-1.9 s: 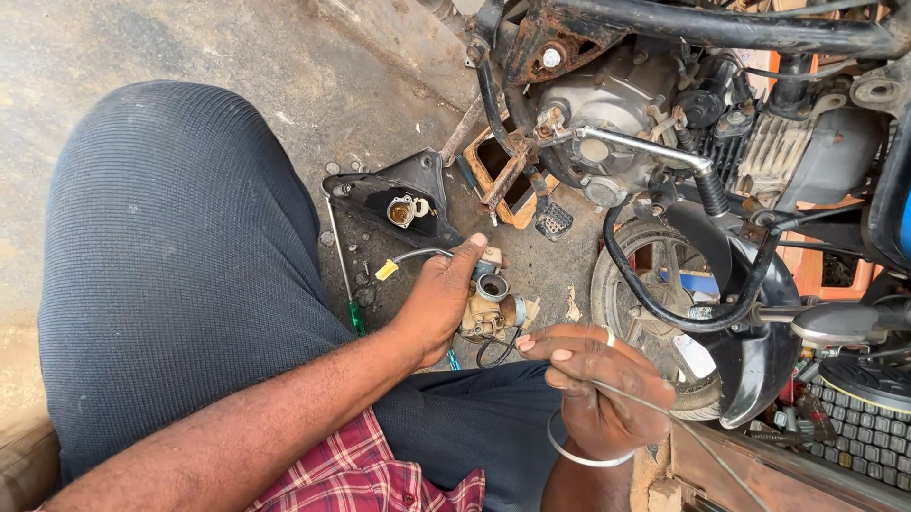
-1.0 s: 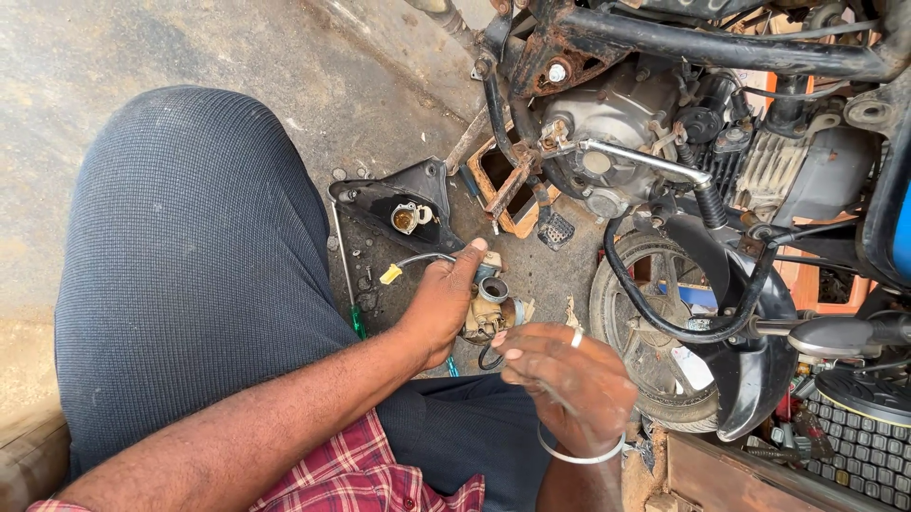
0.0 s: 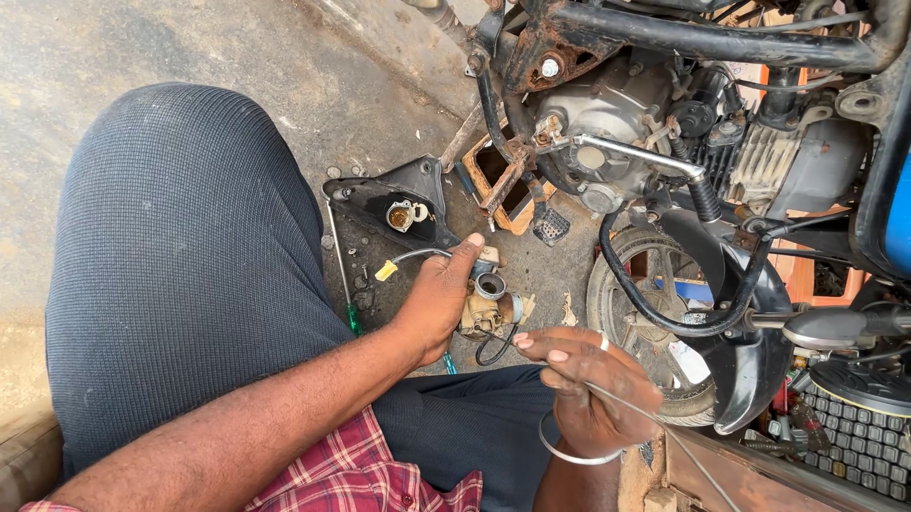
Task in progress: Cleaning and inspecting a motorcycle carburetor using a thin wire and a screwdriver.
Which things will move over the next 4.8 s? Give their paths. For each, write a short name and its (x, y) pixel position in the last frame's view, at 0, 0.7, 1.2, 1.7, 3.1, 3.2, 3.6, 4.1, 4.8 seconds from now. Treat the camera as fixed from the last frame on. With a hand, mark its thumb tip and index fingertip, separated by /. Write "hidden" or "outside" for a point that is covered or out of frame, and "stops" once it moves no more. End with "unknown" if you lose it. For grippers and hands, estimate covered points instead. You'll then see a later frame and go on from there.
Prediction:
long thin metal wire: (626, 404) (579, 395) (590, 364) (607, 368) (599, 386) (594, 385) (585, 369) (632, 361) (627, 386)
right hand: (543, 374)/(553, 348) (511, 365)/(517, 343) (537, 344)/(537, 331) (539, 349)/(545, 331) (522, 355)/(526, 333) (515, 355)/(521, 333) (528, 337)/(531, 324) (561, 342)/(561, 322) (550, 351)/(558, 334)

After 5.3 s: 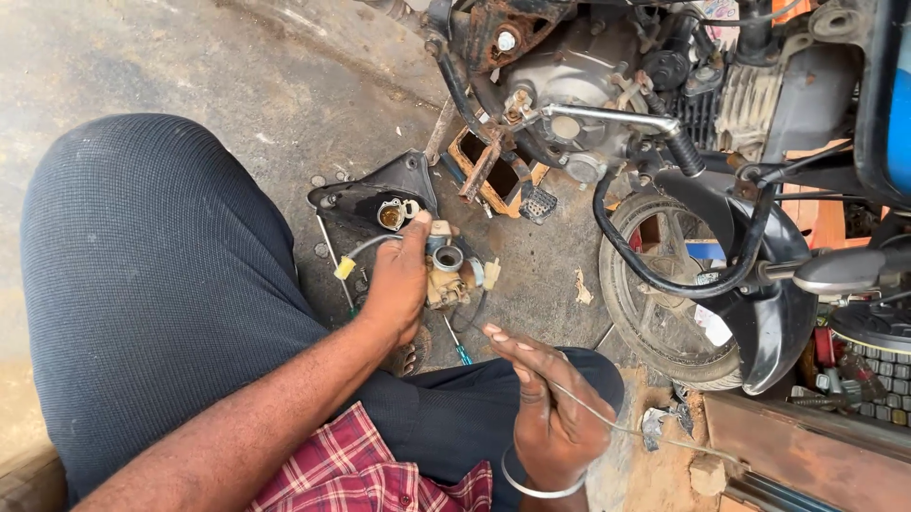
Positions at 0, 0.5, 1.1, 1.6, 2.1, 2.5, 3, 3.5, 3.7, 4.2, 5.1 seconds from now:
carburetor with yellow connector: (447, 272) (447, 271) (448, 274) (452, 278) (447, 277) (446, 277) (445, 278) (444, 287) (442, 307) (439, 367) (434, 362)
long thin metal wire: (591, 410) (592, 387) (583, 361) (583, 345) (618, 364) (587, 362) (571, 375) (504, 326) (490, 322) (534, 397) (555, 398)
left hand: (422, 216)/(454, 237) (423, 217)/(457, 237) (426, 219)/(457, 239) (437, 222)/(464, 246) (433, 223)/(459, 248) (434, 224)/(457, 249) (432, 224)/(456, 250) (435, 239)/(456, 265) (449, 259)/(456, 287) (474, 337)/(465, 352) (461, 327)/(458, 350)
right hand: (522, 357)/(516, 342) (515, 341)/(515, 323) (507, 329)/(505, 311) (517, 326)/(509, 312) (538, 333)/(535, 317) (509, 329)/(504, 318) (492, 333)/(491, 322) (474, 311)/(470, 297) (468, 305)/(466, 303) (487, 385)/(477, 380) (512, 385)/(497, 380)

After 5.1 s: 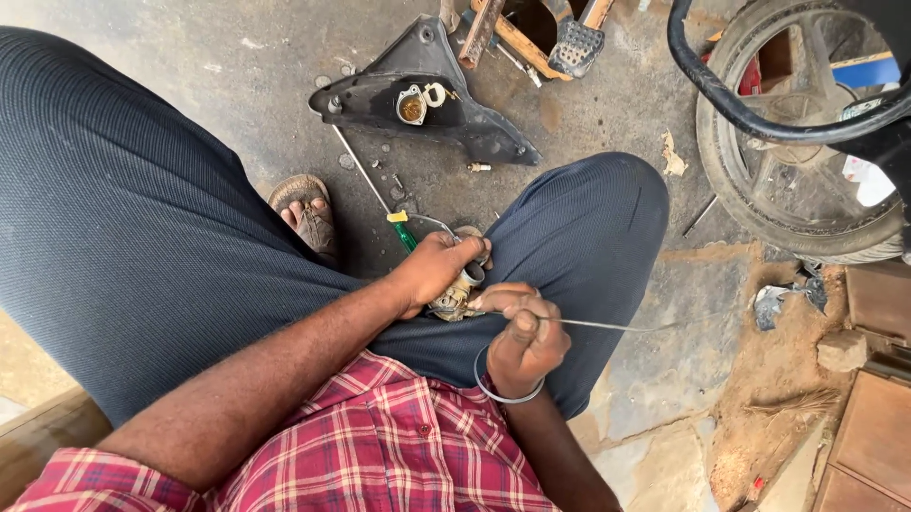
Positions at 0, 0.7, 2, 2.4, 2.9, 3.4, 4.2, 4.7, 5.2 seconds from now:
carburetor with yellow connector: (458, 287) (454, 291) (457, 284) (457, 272) (455, 269) (456, 270) (448, 272) (449, 273) (450, 242)
long thin metal wire: (584, 324) (546, 313) (550, 330) (599, 384) (562, 362) (550, 351) (596, 368) (593, 288) (519, 163)
left hand: (484, 246)/(485, 271) (486, 244)/(487, 268) (484, 238)/(487, 264) (475, 215)/(482, 242) (467, 214)/(475, 240) (470, 215)/(475, 240) (456, 221)/(467, 244) (457, 220)/(468, 242) (448, 181)/(459, 201)
right hand: (525, 314)/(513, 306) (471, 303)/(466, 295) (495, 320)/(492, 300) (508, 339)/(506, 315) (483, 326)/(482, 304) (475, 320)/(473, 301) (501, 329)/(492, 307) (561, 291)/(532, 282) (540, 215)/(540, 210)

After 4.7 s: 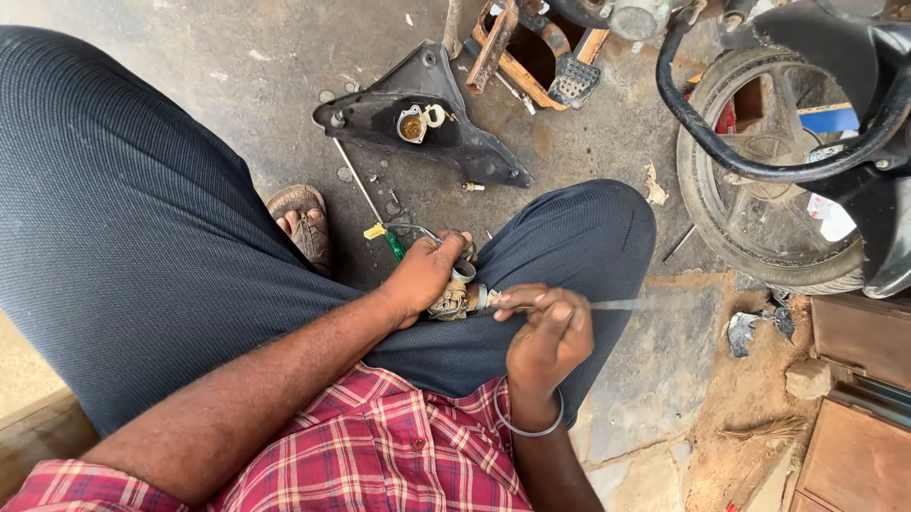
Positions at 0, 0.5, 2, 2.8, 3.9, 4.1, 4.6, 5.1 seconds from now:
carburetor with yellow connector: (455, 287) (462, 256) (433, 112) (313, 74) (318, 46) (347, 94) (435, 290) (467, 301)
long thin metal wire: (598, 304) (528, 186) hidden (426, 188) stops
left hand: (465, 237)/(474, 258) (462, 199)/(471, 218) (457, 99)/(428, 74) (285, 30)/(288, 34) (280, 1)/(287, 7) (301, 12)/(341, 49) (420, 219)/(442, 252) (493, 346)/(479, 274)
right hand: (568, 306)/(539, 297) (546, 235)/(546, 230) (506, 148)/(467, 143) (476, 159)/(472, 154) (576, 220)/(574, 207) (615, 282)/(616, 265) (572, 265)/(568, 251) (618, 289)/(615, 275)

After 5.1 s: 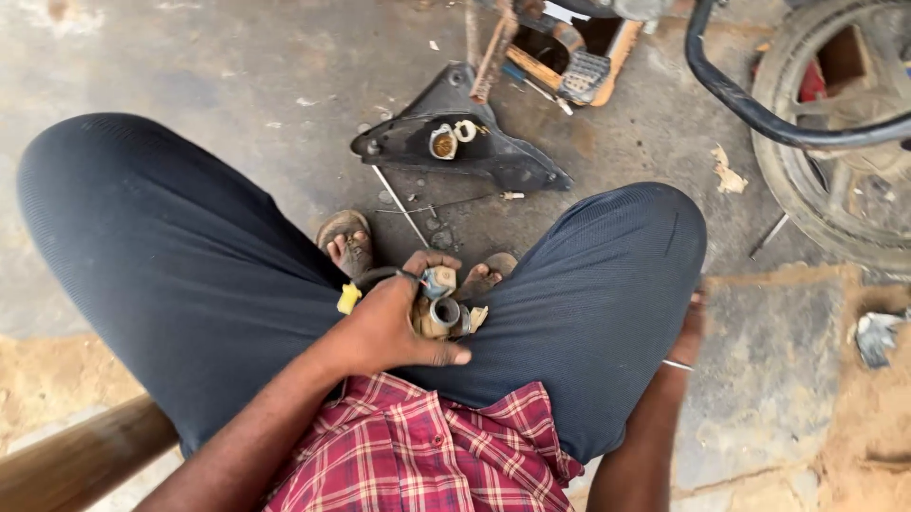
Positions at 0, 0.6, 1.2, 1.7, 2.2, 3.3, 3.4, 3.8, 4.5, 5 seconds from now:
carburetor with yellow connector: (441, 309) (379, 218) (358, 181) (345, 177) (355, 180) (406, 243) (406, 244) (406, 239) (392, 217) (393, 213)
large flathead screwdriver with teal handle: hidden (610, 220) (446, 268) (422, 269) (413, 259) (504, 233) (506, 236) (497, 238) (485, 251) (475, 268)
left hand: (467, 352)/(456, 281) (412, 256)/(391, 176) (385, 198)/(351, 137) (368, 185)/(331, 132) (374, 205)/(336, 137) (414, 276)/(425, 188) (415, 278)/(426, 191) (416, 276)/(403, 201) (417, 247)/(393, 169) (403, 244)/(392, 164)
right hand: (662, 289)/(660, 274) (634, 253)/(650, 235) (460, 302)/(463, 262) (432, 297)/(428, 264) (421, 285)/(423, 254) (531, 249)/(512, 237) (529, 258)/(511, 244) (538, 256)/(509, 236) (518, 279)/(497, 248) (484, 298)/(476, 274)

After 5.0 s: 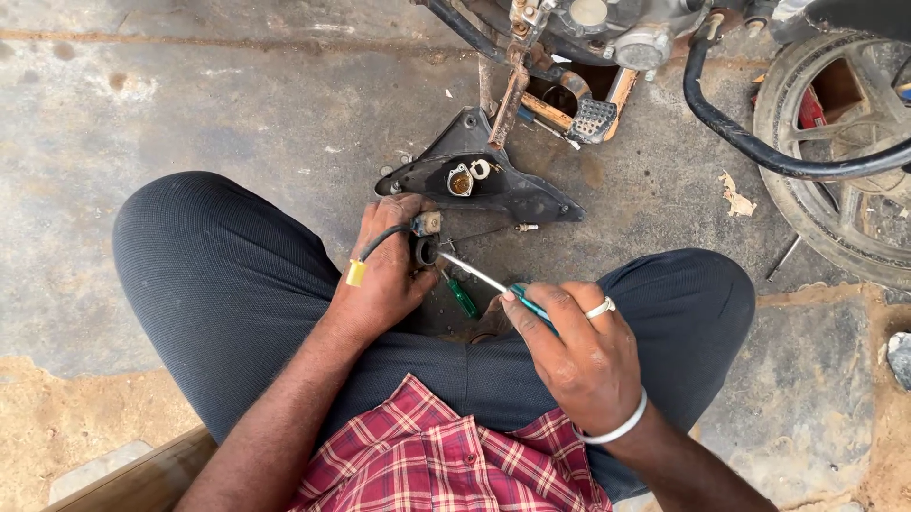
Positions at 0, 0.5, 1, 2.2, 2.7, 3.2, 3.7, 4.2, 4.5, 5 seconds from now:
carburetor with yellow connector: (424, 243) (414, 239) (419, 247) (440, 252) (432, 261) (433, 255) (376, 256) (291, 309) (369, 320) (447, 345)
large flathead screwdriver with teal handle: (505, 292) (484, 288) (495, 270) (504, 294) (501, 296) (506, 301) (481, 321) (424, 357) (491, 354) (528, 403)
left hand: (433, 272)/(423, 199) (427, 266)/(409, 195) (432, 278)/(412, 203) (441, 285)/(458, 218) (439, 293)/(443, 220) (442, 284)/(440, 217) (336, 204)/(367, 204) (310, 287)/(301, 284) (380, 287)/(388, 298) (469, 299)/(462, 318)
right hand: (515, 319)/(507, 297) (498, 315)/(492, 298) (526, 292)/(505, 268) (516, 328)/(516, 293) (516, 324)/(509, 296) (521, 334)/(518, 302) (487, 344)/(502, 299) (433, 375)/(437, 343) (501, 373)/(505, 342) (538, 424)/(537, 397)

